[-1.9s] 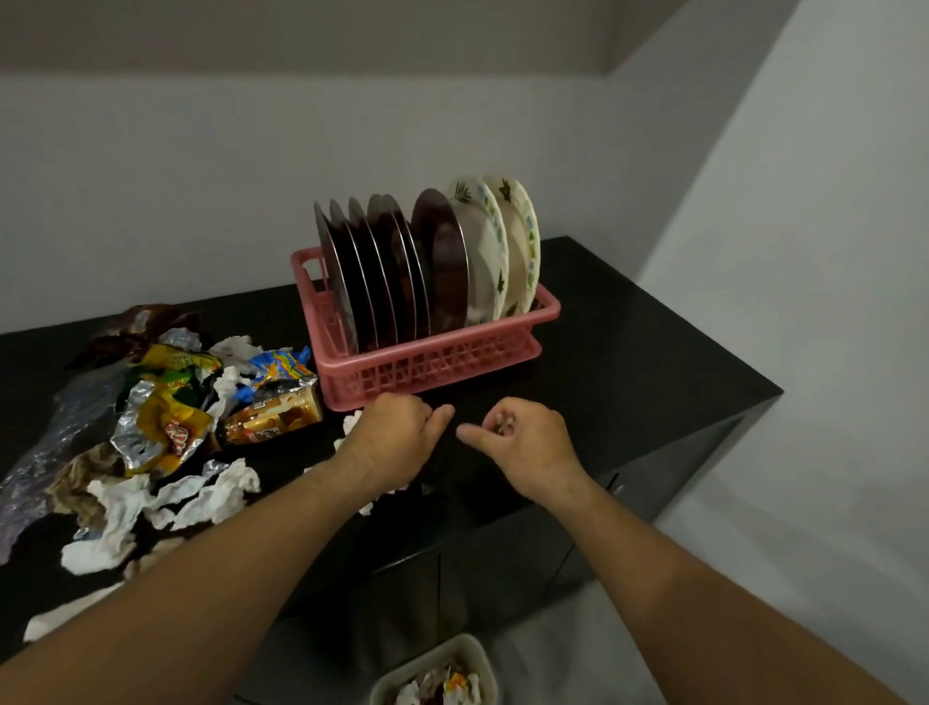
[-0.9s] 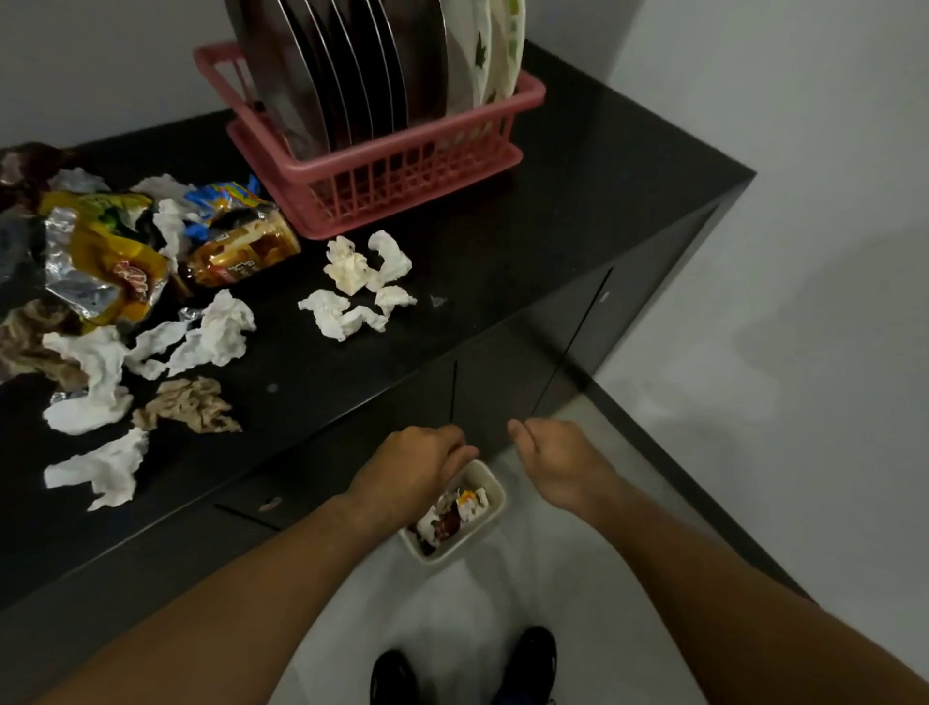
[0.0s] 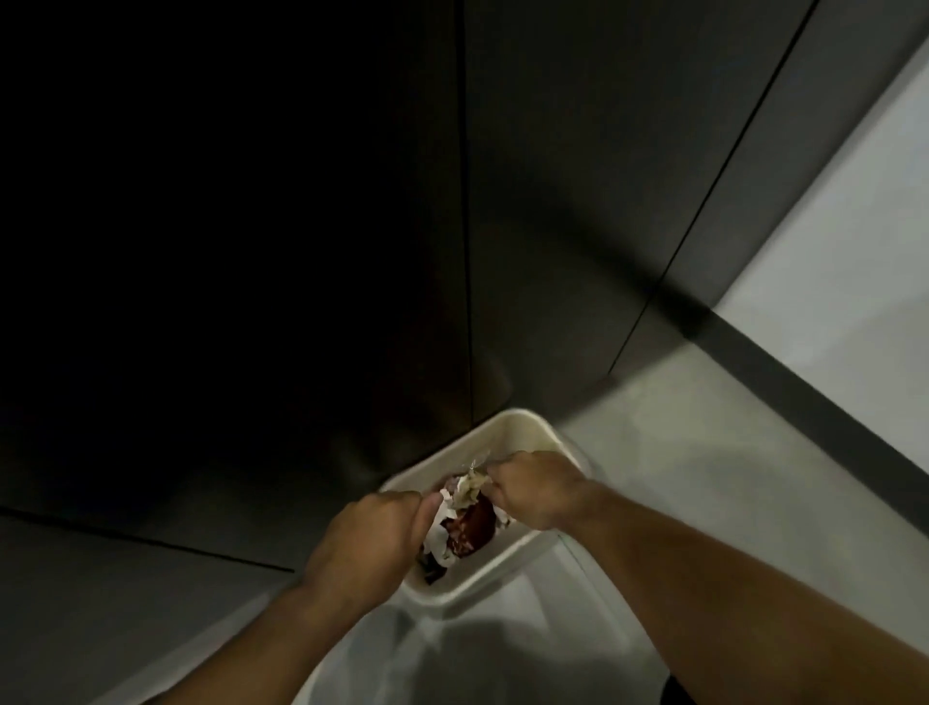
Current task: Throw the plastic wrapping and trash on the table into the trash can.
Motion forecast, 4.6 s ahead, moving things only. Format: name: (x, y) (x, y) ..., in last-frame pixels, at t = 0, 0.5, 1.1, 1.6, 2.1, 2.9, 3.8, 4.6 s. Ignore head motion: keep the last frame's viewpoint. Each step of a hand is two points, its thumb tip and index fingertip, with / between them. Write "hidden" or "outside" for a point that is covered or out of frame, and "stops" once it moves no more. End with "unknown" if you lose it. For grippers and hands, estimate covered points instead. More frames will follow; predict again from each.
small brownish paper wad: (473, 486) (540, 477) (540, 477) (540, 477) hidden hidden hidden hidden
left hand: (440, 494)/(419, 535) (481, 481)/(477, 489) (604, 249)/(583, 297) unknown
right hand: (480, 487)/(488, 484) (525, 441)/(520, 443) (630, 257)/(614, 268) unknown

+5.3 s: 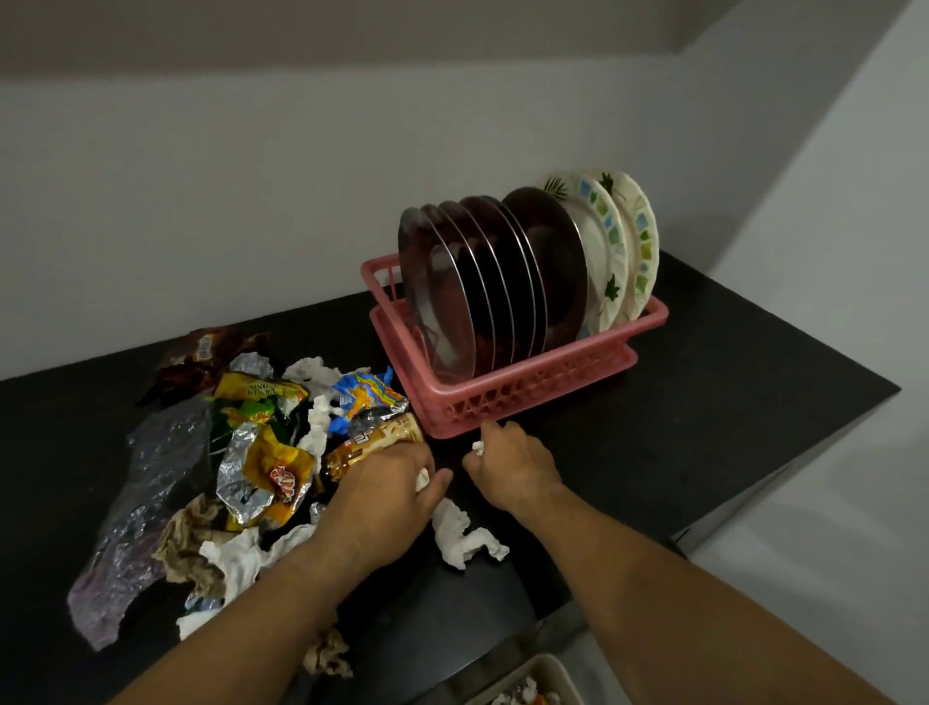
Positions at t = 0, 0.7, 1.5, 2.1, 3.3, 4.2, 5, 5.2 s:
crumpled cream tissue: (422, 480) (566, 606) outside hidden hidden hidden hidden hidden
small crumpled white tissue: (478, 448) (669, 614) outside outside hidden hidden hidden hidden
curled white tissue: (463, 536) (463, 536) (463, 536) (463, 536) (463, 536) (460, 532) (534, 559) (544, 554)
large crumpled white tissue: (335, 555) (335, 555) (335, 555) (335, 555) (335, 555) (355, 540) (392, 490) (404, 478)
left hand: (453, 466)/(433, 480) (634, 613)/(572, 637) outside outside (534, 681)/(514, 657) (373, 569)/(396, 491) (429, 466)/(404, 456) (416, 457)/(401, 443)
right hand: (467, 453)/(482, 436) (619, 586)/(649, 631) outside outside/(544, 693) (593, 670)/(578, 637) (425, 526)/(457, 536) (493, 540)/(512, 572) (504, 540)/(522, 570)

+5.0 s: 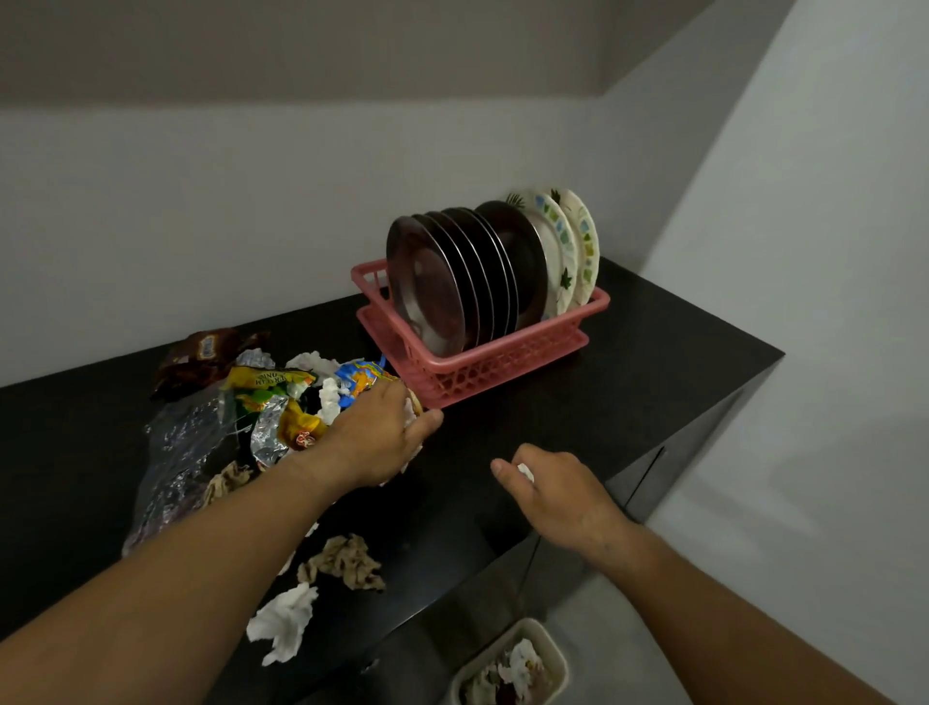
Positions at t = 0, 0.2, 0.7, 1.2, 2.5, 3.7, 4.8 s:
curled white tissue: (525, 472) (537, 468) (570, 466) (551, 550) (605, 522) (536, 652) hidden
large crumpled white tissue: (411, 432) (422, 421) (439, 432) (457, 498) hidden hidden hidden
left hand: (439, 411)/(416, 409) (427, 405)/(415, 396) (421, 400)/(435, 399) (445, 499)/(463, 474) (549, 488)/(511, 513) (506, 696)/outside (642, 630)/(629, 638)
right hand: (494, 459)/(509, 485) (503, 457)/(518, 480) (520, 458)/(532, 472) (517, 495)/(514, 529) (560, 487)/(574, 528) (511, 689)/(513, 654) (647, 625)/(639, 597)

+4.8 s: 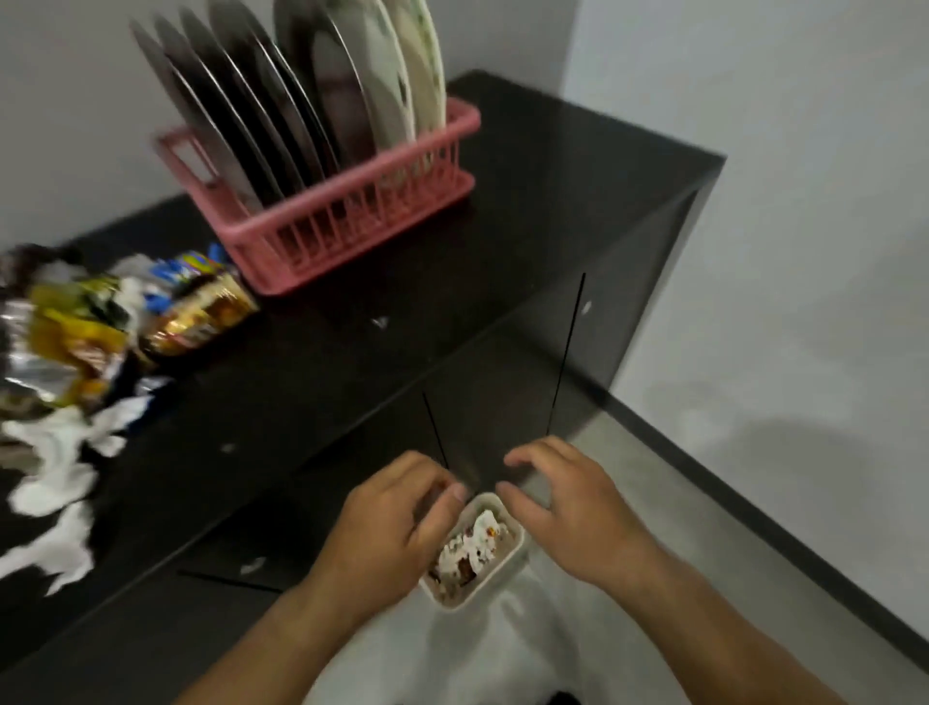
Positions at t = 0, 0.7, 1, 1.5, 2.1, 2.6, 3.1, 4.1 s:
flat white tissue piece: (55, 548) (55, 548) (38, 548) (135, 503) (156, 461) hidden hidden hidden
long crumpled white tissue: (52, 461) (52, 461) (52, 461) (52, 461) (52, 461) (52, 461) (28, 496) hidden
twisted white tissue strip: (116, 423) (116, 423) (116, 423) (105, 425) (92, 392) (39, 388) hidden hidden
left hand: (463, 492)/(462, 502) outside/(3, 491) outside outside outside outside outside (287, 430)/(284, 498)
right hand: (498, 485)/(498, 457) (101, 554)/(127, 504) outside (67, 533)/(96, 519) (107, 464)/(79, 474) (54, 463)/(91, 495) outside/(50, 468) (373, 475)/(391, 506)

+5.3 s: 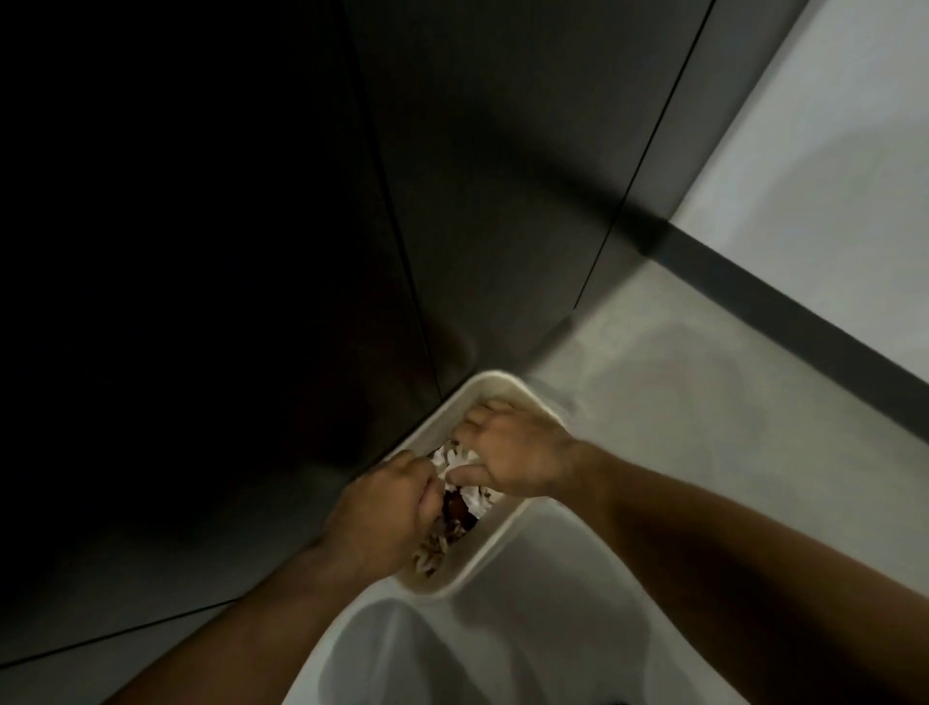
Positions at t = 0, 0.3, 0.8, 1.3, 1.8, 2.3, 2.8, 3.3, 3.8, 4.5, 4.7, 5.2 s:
left hand: (437, 477)/(431, 487) (458, 459)/(464, 452) unknown
right hand: (446, 473)/(455, 435) (511, 449)/(512, 412) unknown

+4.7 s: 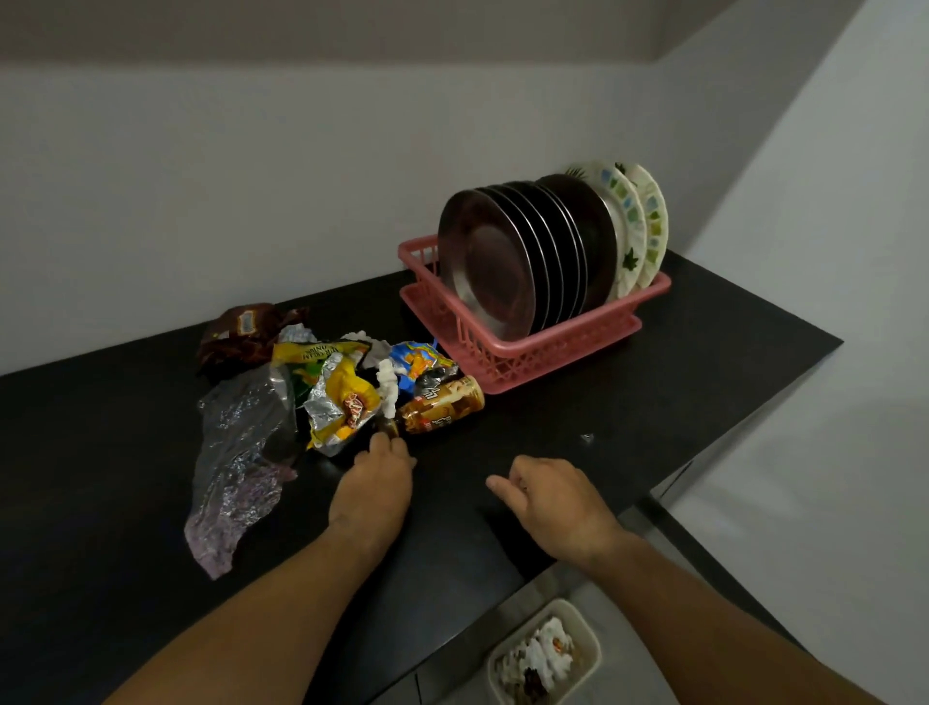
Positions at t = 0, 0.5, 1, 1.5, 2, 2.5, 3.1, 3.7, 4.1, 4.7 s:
crumpled brown paper: hidden hidden hidden hidden hidden (646, 482) hidden hidden (563, 645) (600, 657)
left hand: (418, 455)/(403, 442) (408, 499)/(420, 468) (485, 450)/(459, 482) (526, 443)/(511, 477) (534, 436)/(518, 475) (529, 444)/(516, 480) (628, 627)/(604, 653) (542, 675)/(530, 699) (540, 660)/(533, 668) (620, 639)/(617, 647)
right hand: (488, 475)/(510, 494) (503, 474)/(506, 490) (561, 476)/(560, 481) (589, 434)/(588, 434) (605, 425)/(612, 449) (623, 478)/(621, 476) (664, 595)/(675, 652) (552, 655)/(550, 650) (562, 654)/(553, 626) (637, 616)/(628, 602)

